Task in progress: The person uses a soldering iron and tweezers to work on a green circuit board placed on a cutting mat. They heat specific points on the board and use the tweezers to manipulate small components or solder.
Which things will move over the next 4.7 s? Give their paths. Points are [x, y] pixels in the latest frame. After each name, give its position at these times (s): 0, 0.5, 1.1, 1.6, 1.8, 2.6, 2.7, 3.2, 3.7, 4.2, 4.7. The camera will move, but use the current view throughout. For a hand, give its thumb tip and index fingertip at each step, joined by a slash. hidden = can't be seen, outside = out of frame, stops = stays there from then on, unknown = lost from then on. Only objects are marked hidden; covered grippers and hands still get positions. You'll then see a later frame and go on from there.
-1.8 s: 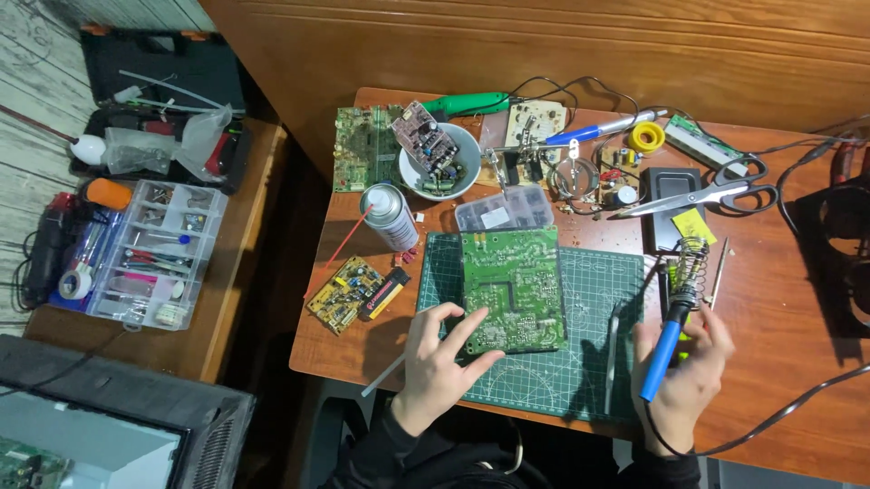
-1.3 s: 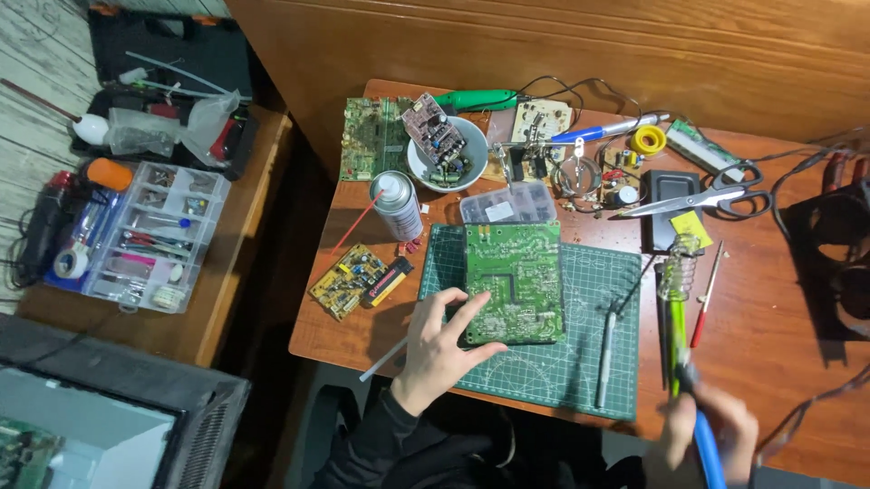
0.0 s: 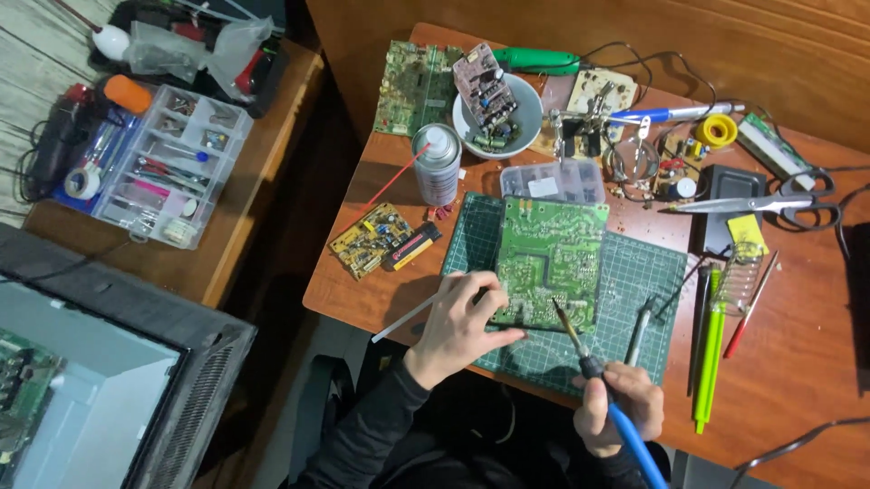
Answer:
blue-handled soldering iron: [602, 387] [597, 403] [619, 401] [608, 400] [601, 400] [579, 410] [580, 412] [582, 411] [582, 411] [592, 405] [585, 400]
left hand: [522, 329]/[500, 308] [520, 335]/[516, 283] [570, 225]/[549, 197] [572, 242]/[550, 213] [567, 251]/[557, 201] [513, 340]/[509, 320] [514, 342]/[507, 320] [516, 344]/[507, 321] [516, 345]/[505, 328] [518, 341]/[510, 321] [523, 332]/[512, 314]
right hand: [601, 378]/[611, 378] [594, 387]/[603, 389] [616, 391]/[627, 389] [608, 389]/[619, 388] [599, 391]/[612, 390] [575, 394]/[581, 395] [577, 394]/[582, 396] [579, 393]/[584, 396] [576, 394]/[581, 399] [583, 394]/[587, 399] [582, 387]/[585, 395]

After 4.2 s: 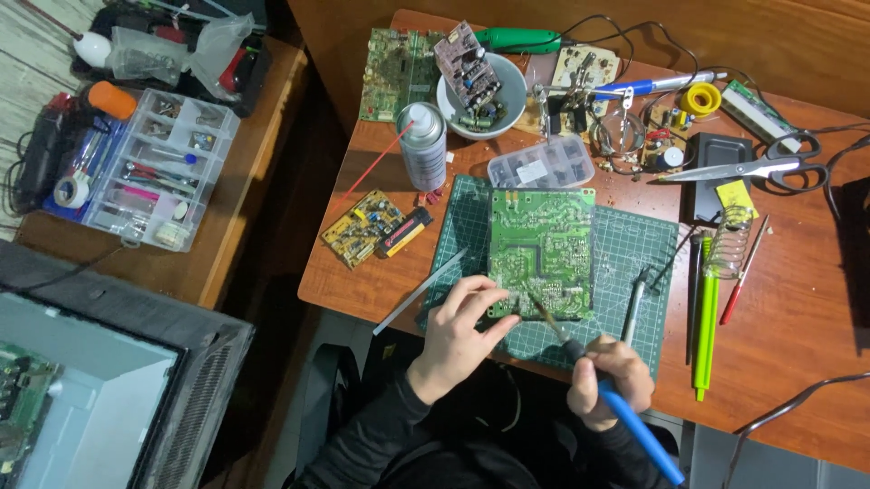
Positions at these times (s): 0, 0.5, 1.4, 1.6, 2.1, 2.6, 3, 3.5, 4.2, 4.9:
blue-handled soldering iron: [593, 375] [585, 371] [587, 369] [585, 369] [580, 363] [586, 365] stops
left hand: [515, 317]/[505, 297] [519, 308]/[508, 290] [519, 308]/[508, 294] [520, 308]/[508, 293] [519, 308]/[508, 289] [517, 307]/[509, 290] [519, 307]/[509, 289] [519, 308]/[509, 288] [516, 310]/[513, 283] [514, 307]/[514, 276]
right hand: [583, 365]/[587, 369] [581, 358]/[585, 366] [580, 357]/[584, 362] [577, 354]/[582, 359] [576, 348]/[581, 351] [576, 349]/[580, 354] [580, 350]/[586, 356] [581, 348]/[584, 355] [586, 350]/[589, 356] [580, 344]/[583, 349]

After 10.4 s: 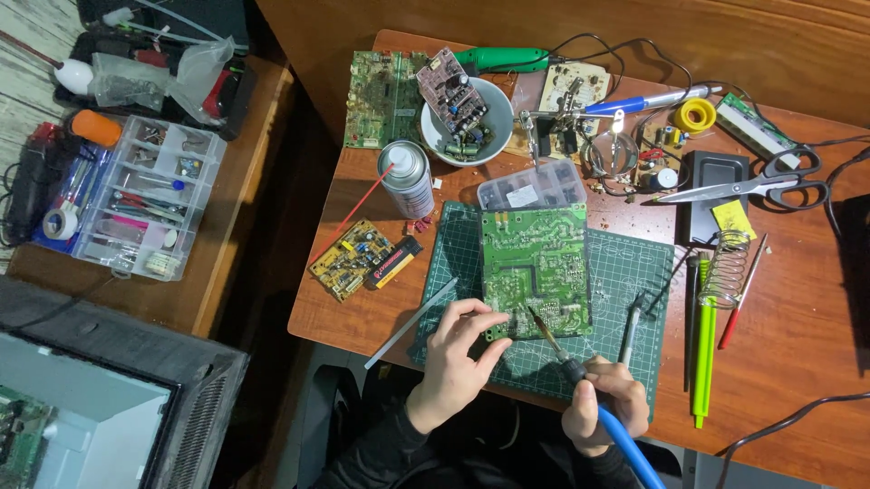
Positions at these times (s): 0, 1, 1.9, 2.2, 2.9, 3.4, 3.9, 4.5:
blue-handled soldering iron: [589, 391] [586, 387] [576, 393] [614, 406] [632, 406] [646, 408] [638, 408] [631, 404]
black tweezers: hidden hidden hidden hidden [443, 330] [486, 345] [531, 361] [534, 354]
left hand: [507, 339]/[506, 316] [508, 339]/[505, 316] [507, 339]/[503, 314] [511, 339]/[507, 314] [452, 323]/[445, 319] [517, 381]/[519, 367] [535, 365]/[534, 355] [538, 355]/[536, 355]
right hand: [589, 380]/[591, 386] [585, 373]/[587, 382] [574, 381]/[579, 386] [616, 396]/[628, 390] [624, 402]/[640, 391] [640, 407]/[655, 395] [634, 408]/[650, 395] [626, 405]/[642, 392]

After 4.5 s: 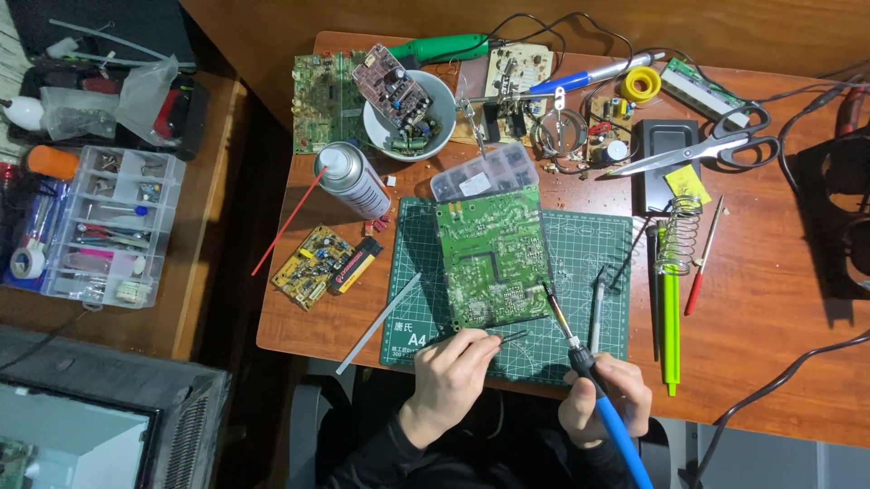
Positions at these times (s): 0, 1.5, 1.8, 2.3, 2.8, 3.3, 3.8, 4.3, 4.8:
blue-handled soldering iron: [591, 380] [588, 380] [587, 380] [572, 383] [548, 350] [556, 346] [555, 357] [547, 362] [545, 362]
black tweezers: [496, 341] [498, 345] [485, 345] [440, 332] [427, 318] [431, 317] stops
left hand: [500, 342]/[497, 342] [504, 346]/[500, 344] [503, 346]/[500, 344] [444, 333]/[444, 322] [433, 320]/[431, 311] stops
right hand: [586, 382]/[601, 367] [585, 376]/[602, 363] [585, 376]/[601, 362] [572, 388]/[585, 364] [544, 366]/[559, 337] [543, 349]/[560, 331] [545, 353]/[561, 342] [537, 351]/[544, 347] [533, 349]/[541, 350]

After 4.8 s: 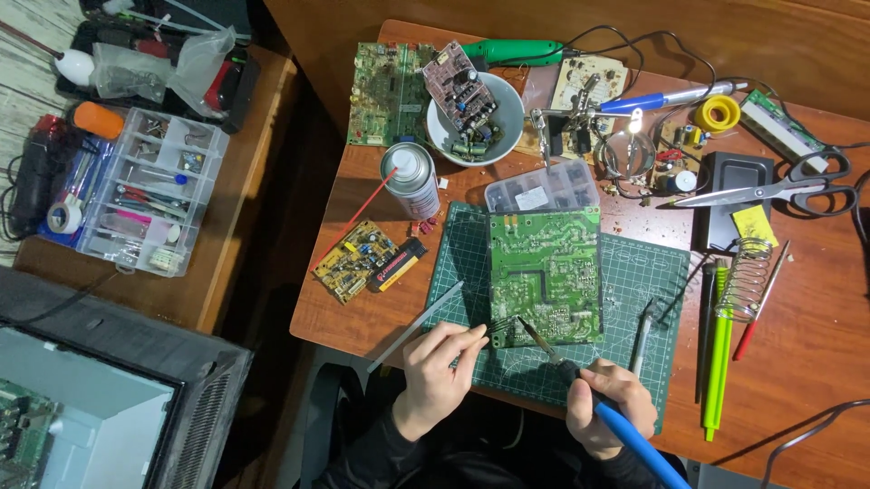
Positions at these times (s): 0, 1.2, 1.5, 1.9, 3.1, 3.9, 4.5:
right hand: [580, 379]/[586, 380] [584, 376]/[591, 374] [585, 375]/[590, 375] [593, 373]/[595, 378] [590, 364]/[592, 375] [597, 365]/[598, 382] [597, 366]/[597, 380]

